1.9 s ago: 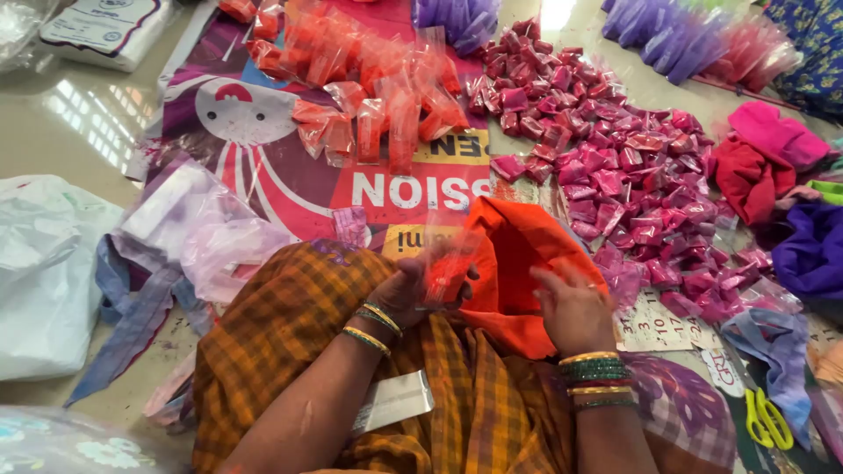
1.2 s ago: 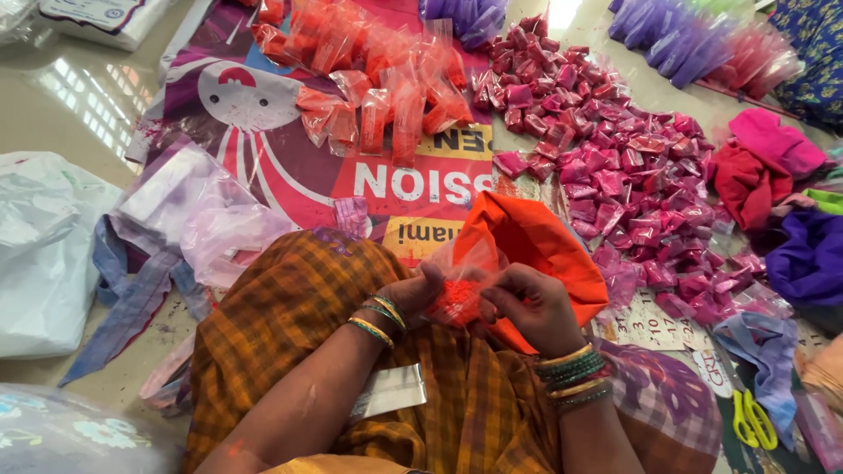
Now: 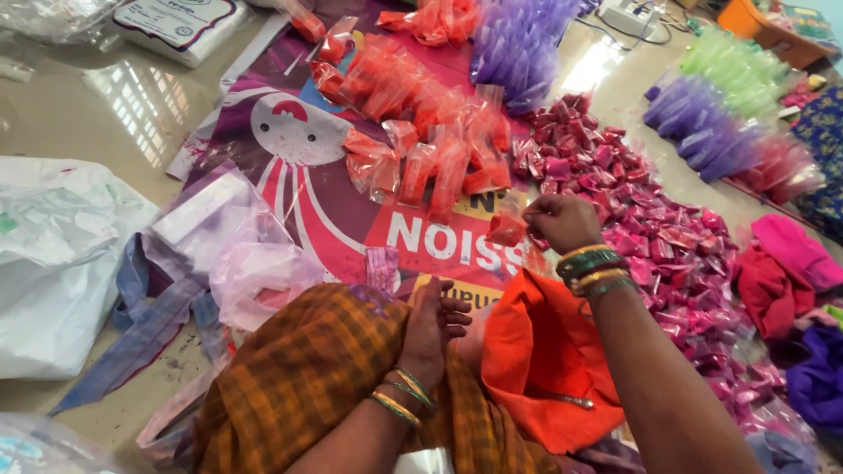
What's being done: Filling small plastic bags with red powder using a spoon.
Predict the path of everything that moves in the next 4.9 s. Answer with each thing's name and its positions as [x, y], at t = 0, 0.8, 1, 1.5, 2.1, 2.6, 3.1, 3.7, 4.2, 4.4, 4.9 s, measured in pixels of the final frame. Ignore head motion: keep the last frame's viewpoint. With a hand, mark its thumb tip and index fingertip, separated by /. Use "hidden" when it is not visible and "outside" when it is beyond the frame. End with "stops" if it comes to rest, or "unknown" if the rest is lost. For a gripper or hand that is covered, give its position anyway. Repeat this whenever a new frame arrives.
small plastic bag of red powder: [510, 226] [496, 178] stops
stack of empty clear bags: [424, 462] outside outside [468, 393] [505, 361] outside outside stops
small clear plastic bag: hidden hidden hidden hidden [488, 334] [489, 294] [497, 334] [496, 378] [503, 396] [496, 394] [497, 369]
left hand: [432, 284]/[449, 286] [430, 269]/[455, 276] [455, 288]/[474, 291] [485, 316]/[499, 340] [480, 333]/[465, 333] [456, 291]/[456, 295] [473, 307]/[473, 307] [495, 364]/[489, 357] [493, 382]/[489, 384] [491, 365]/[486, 367] [501, 367]/[486, 359]
right hand: [529, 212]/[527, 209] outside/[423, 443] [420, 469]/[431, 450] [519, 380]/[519, 386] [537, 369]/[540, 358] outside/[473, 473] [511, 389]/[505, 379] [503, 392]/[500, 371] [511, 393]/[508, 383] [522, 407]/[509, 393] [487, 398]/[490, 372]

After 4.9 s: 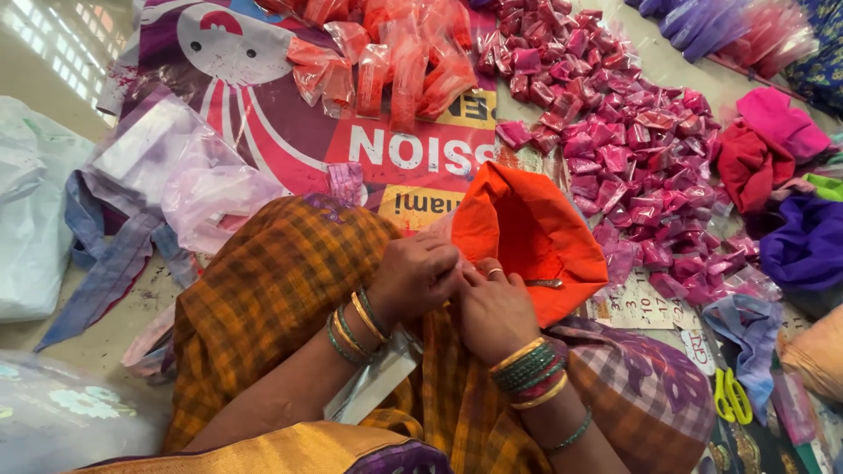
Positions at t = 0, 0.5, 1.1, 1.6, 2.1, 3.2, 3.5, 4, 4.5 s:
small clear plastic bag: [460, 274] [483, 284] [480, 272] [466, 268] [477, 252] [465, 256] [463, 252] [465, 246] [457, 248]
metal spoon: [543, 283] [543, 283] [543, 283] hidden hidden hidden [543, 254] [547, 241] [539, 238]
left hand: [462, 271]/[447, 266] [470, 304]/[497, 239] [477, 286]/[497, 232] [475, 283]/[482, 232] [471, 281]/[478, 229] [465, 283]/[463, 222] [462, 281]/[460, 220] [459, 281]/[460, 220] [457, 277]/[454, 214]
right hand: [453, 302]/[454, 278] [470, 311]/[454, 266] [485, 283]/[469, 255] [535, 249]/[484, 259] [538, 274]/[564, 275] [546, 255]/[558, 253] [563, 248]/[569, 253] [588, 241]/[591, 250] [548, 250]/[557, 257]

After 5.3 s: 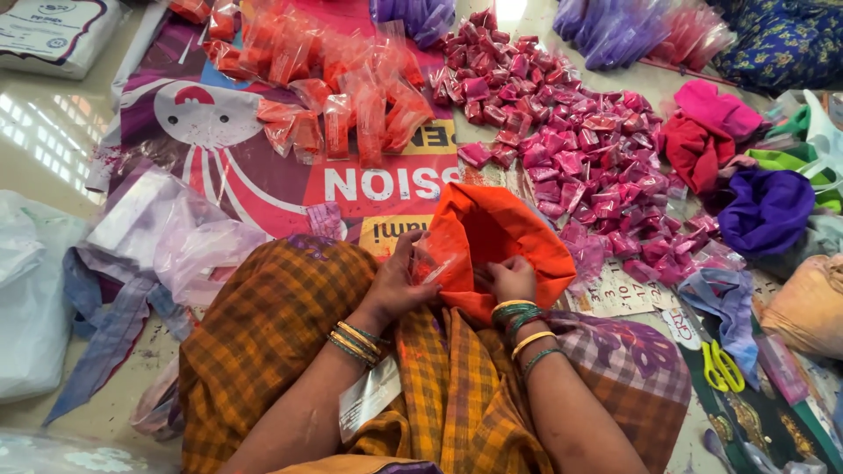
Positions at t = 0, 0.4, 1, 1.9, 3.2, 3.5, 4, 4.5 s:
small clear plastic bag: [433, 261] [434, 259] [438, 259] [438, 257] [438, 257] [435, 262] [418, 253] [408, 252]
metal spoon: [482, 273] [507, 247] [493, 245] hidden [501, 245] [452, 270] [496, 253] hidden
left hand: [436, 288]/[426, 233] [435, 288]/[425, 232] [437, 290]/[429, 234] [438, 287]/[428, 229] [437, 288]/[426, 232] [435, 290]/[426, 235] [432, 271]/[414, 224] [418, 250]/[409, 221]
right hand: [491, 263]/[498, 266] [531, 253]/[536, 257] [532, 246]/[541, 250] [478, 253]/[479, 245] [539, 250]/[548, 255] [473, 278]/[469, 272] [513, 248]/[519, 253] [494, 270]/[499, 271]

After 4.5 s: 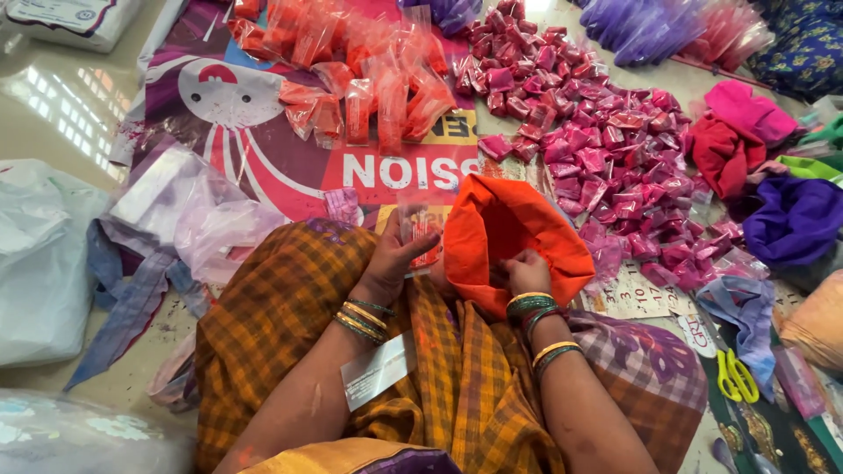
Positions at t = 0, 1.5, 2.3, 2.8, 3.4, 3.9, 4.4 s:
small clear plastic bag: [423, 237] [447, 245] [439, 246] [437, 240] [440, 248] [452, 245] [445, 243]
metal spoon: hidden [470, 249] [488, 250] [494, 250] [552, 236] [521, 238] [483, 237]
left hand: [434, 235]/[425, 207] [447, 274]/[439, 221] [447, 270]/[437, 221] [443, 264]/[436, 215] [447, 274]/[436, 224] [454, 277]/[445, 222] [450, 275]/[440, 219]
right hand: [506, 261]/[511, 262] [491, 262]/[497, 268] [491, 257]/[496, 259] [510, 257]/[514, 252] [591, 256]/[603, 258] [565, 249]/[573, 250] [502, 260]/[509, 266]

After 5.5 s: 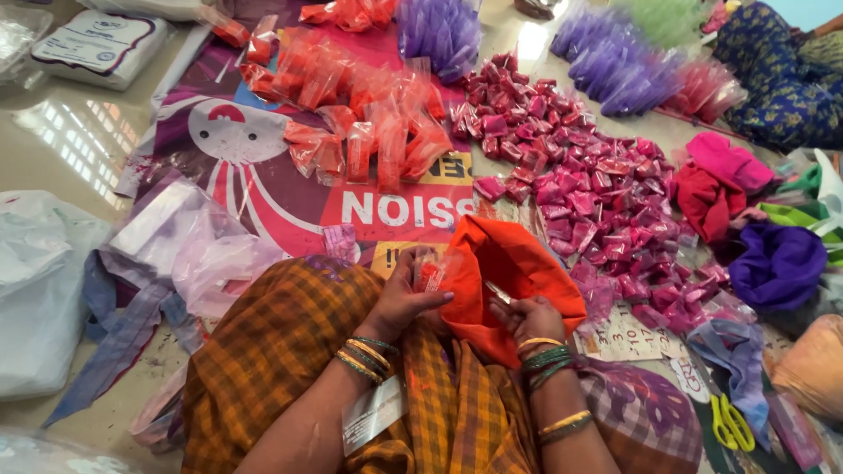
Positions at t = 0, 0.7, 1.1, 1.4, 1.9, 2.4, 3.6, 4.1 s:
small clear plastic bag: [432, 273] [447, 280] [446, 283] [439, 277] [456, 281] [473, 283] [466, 298] [465, 291]
metal spoon: [499, 294] [515, 277] [486, 290] hidden hidden hidden hidden hidden
left hand: [447, 296]/[433, 253] [450, 311]/[442, 257] [452, 313]/[443, 257] [451, 304]/[436, 251] [464, 313]/[457, 259] [439, 285]/[450, 279] [455, 322]/[468, 280] [457, 329]/[465, 295]
right hand: [515, 302]/[525, 300] [555, 297]/[559, 297] [512, 306]/[510, 300] [530, 305]/[541, 303] [465, 302]/[468, 306] [505, 300]/[505, 294] [495, 299]/[485, 292] [530, 279]/[526, 280]

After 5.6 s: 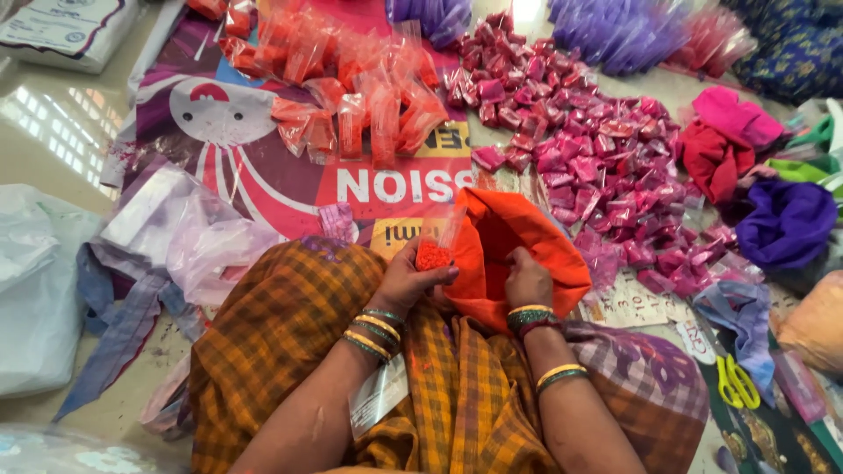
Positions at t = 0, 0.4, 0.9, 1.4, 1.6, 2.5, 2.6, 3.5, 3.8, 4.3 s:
small clear plastic bag: [437, 241] [442, 243] [447, 250] [453, 257] [451, 252] [465, 264] [458, 251] [446, 249] stops
metal spoon: hidden hidden [507, 260] [534, 243] [527, 247] [512, 256] [472, 258] [509, 261] hidden hidden
left hand: [451, 271]/[442, 246] [454, 272]/[447, 244] [455, 282]/[451, 248] [456, 283]/[444, 261] [455, 282]/[441, 258] [454, 291]/[450, 248] [453, 285]/[447, 250] stops
right hand: [514, 265]/[510, 257] [503, 269]/[494, 265] [534, 268]/[529, 262] [576, 258]/[569, 250] [571, 257]/[564, 250] [542, 259]/[532, 250] [503, 270]/[488, 252] [532, 263]/[525, 256] [501, 256]/[499, 245] [494, 269]/[486, 259]

